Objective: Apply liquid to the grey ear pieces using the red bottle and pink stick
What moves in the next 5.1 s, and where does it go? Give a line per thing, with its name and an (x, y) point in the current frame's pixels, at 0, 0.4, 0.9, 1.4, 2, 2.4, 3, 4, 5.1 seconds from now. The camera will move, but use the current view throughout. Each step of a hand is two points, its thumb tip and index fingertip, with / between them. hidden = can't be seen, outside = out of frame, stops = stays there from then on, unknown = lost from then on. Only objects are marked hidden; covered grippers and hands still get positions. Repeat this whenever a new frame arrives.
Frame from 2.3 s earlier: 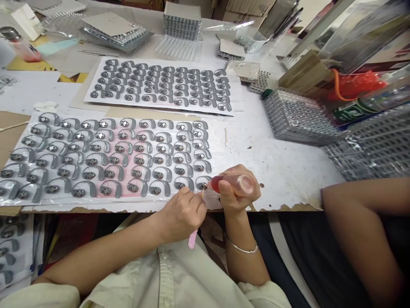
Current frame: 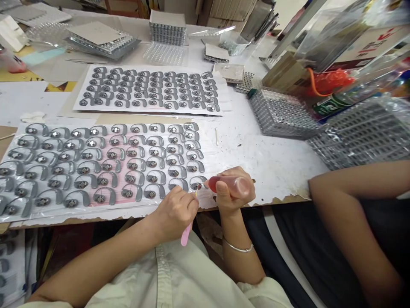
red squeeze bottle: (229, 185) (230, 188) (230, 191) (240, 199) (236, 196) (235, 198) (234, 199) (231, 200) hidden
pink stick: (189, 224) (188, 222) (187, 222) (184, 212) (184, 212) (183, 211) (179, 204) (176, 199) (139, 200)
left hand: (191, 202)/(191, 213) (192, 202)/(190, 212) (193, 201)/(194, 210) (194, 199)/(200, 203) (194, 199)/(198, 203) (193, 199)/(198, 202) (193, 196)/(195, 200) (191, 194)/(192, 199) (166, 185)/(172, 183)
right hand: (216, 180)/(220, 179) (217, 182)/(223, 180) (214, 186)/(224, 180) (233, 195)/(236, 190) (226, 189)/(231, 186) (225, 191)/(231, 188) (223, 193)/(230, 189) (220, 194)/(226, 188) unknown

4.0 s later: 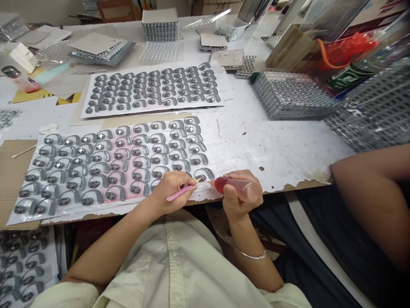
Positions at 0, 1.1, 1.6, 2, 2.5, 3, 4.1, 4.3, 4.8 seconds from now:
red squeeze bottle: (234, 188) hidden hidden hidden (249, 215) (305, 212) (218, 148) (215, 148) (213, 149)
pink stick: (181, 192) (143, 192) (164, 199) (166, 205) (168, 212) (180, 202) (193, 193) stops
left hand: (195, 186)/(196, 191) (168, 178)/(172, 175) (179, 184)/(186, 183) (180, 191)/(187, 190) (184, 195)/(189, 195) (191, 189)/(198, 188) (196, 176)/(197, 181) stops

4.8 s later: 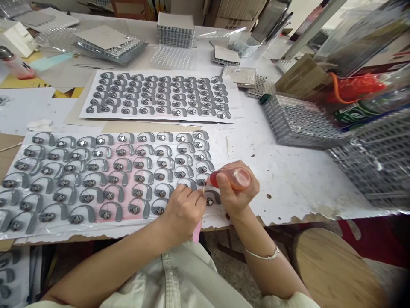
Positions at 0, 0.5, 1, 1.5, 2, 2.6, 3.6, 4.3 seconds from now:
red squeeze bottle: (229, 178) (230, 178) (232, 179) (233, 181) (262, 188) (245, 188) (241, 192) (238, 200)
pink stick: (199, 221) (199, 220) (198, 221) (198, 220) (196, 212) (191, 207) (192, 206) (194, 185)
left hand: (199, 201)/(201, 208) (201, 201)/(202, 206) (204, 202)/(202, 206) (204, 202)/(203, 204) (198, 198)/(204, 201) (199, 195)/(205, 199) (200, 195)/(204, 199) (200, 186)/(203, 191)
right hand: (217, 172)/(221, 176) (219, 171)/(222, 176) (220, 170)/(224, 176) (219, 173)/(226, 178) (254, 181)/(254, 175) (233, 181)/(238, 182) (227, 183)/(235, 185) (223, 189)/(232, 187)

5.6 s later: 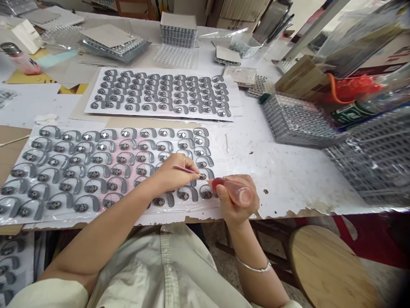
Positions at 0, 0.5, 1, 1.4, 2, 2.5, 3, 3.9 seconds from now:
red squeeze bottle: (231, 191) (231, 191) (230, 190) (232, 190) (260, 177) (269, 191) (271, 193) (276, 193)
pink stick: (186, 169) (186, 169) (186, 169) (187, 170) (173, 188) (190, 158) (195, 164) (224, 175)
grey hooked ear piece: (206, 174) (206, 174) (206, 174) (206, 174) (206, 174) (206, 174) (193, 182) (218, 175)
left hand: (199, 177)/(199, 178) (199, 177)/(199, 178) (199, 176)/(198, 177) (200, 176)/(198, 178) (183, 185)/(187, 185) (192, 164)/(184, 174) (193, 181)/(186, 181) (213, 175)/(214, 176)
right hand: (217, 183)/(226, 179) (217, 183)/(226, 179) (215, 183)/(225, 178) (221, 182)/(229, 177) (260, 168)/(256, 174) (282, 184)/(268, 189) (279, 184)/(273, 193) (295, 189)/(276, 190)

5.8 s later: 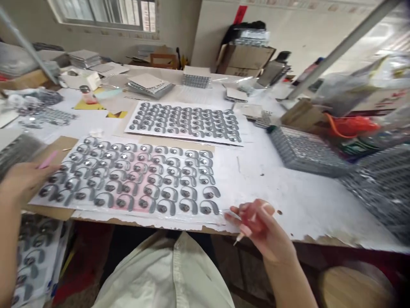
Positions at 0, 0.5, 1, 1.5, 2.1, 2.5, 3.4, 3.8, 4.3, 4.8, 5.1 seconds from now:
red squeeze bottle: (255, 219) (261, 168) (243, 158) (244, 162) (232, 171) (225, 172) (223, 171) (225, 171) (225, 170) (226, 172) (231, 172)
pink stick: hidden hidden (198, 187) (201, 197) (202, 206) stops
right hand: (262, 208)/(254, 210) (282, 153)/(255, 155) (254, 144)/(243, 156) (247, 155)/(239, 163) (224, 169)/(227, 166) (216, 171)/(220, 168) (214, 169)/(218, 169) (216, 168)/(220, 169) (216, 168)/(220, 168) (216, 170)/(221, 170) (222, 169)/(225, 169)

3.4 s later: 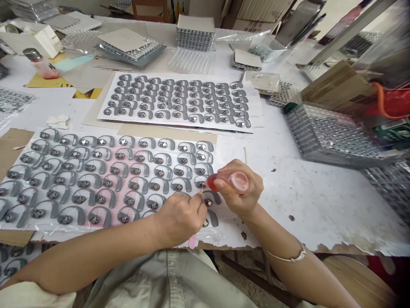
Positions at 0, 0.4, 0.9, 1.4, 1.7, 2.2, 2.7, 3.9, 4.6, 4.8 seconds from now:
red squeeze bottle: (227, 181) (229, 181) (230, 180) (231, 181) (239, 182) (234, 182) (235, 185) (234, 189) stops
pink stick: (195, 227) (195, 225) (195, 225) (194, 225) (194, 223) (193, 223) (191, 218) (184, 198) (183, 194) (183, 193)
left hand: (197, 205)/(201, 206) (197, 205)/(200, 206) (197, 206)/(200, 206) (196, 206)/(201, 207) (191, 206)/(202, 204) (192, 205)/(201, 204) (193, 202)/(199, 202) (194, 194)/(200, 196) (195, 192)/(198, 193) (195, 192)/(198, 193)
right hand: (213, 178)/(220, 177) (216, 176)/(222, 177) (216, 176)/(223, 176) (216, 177)/(224, 178) (225, 177)/(229, 176) (220, 178)/(227, 177) (219, 182)/(227, 180) (218, 184)/(225, 185) stops

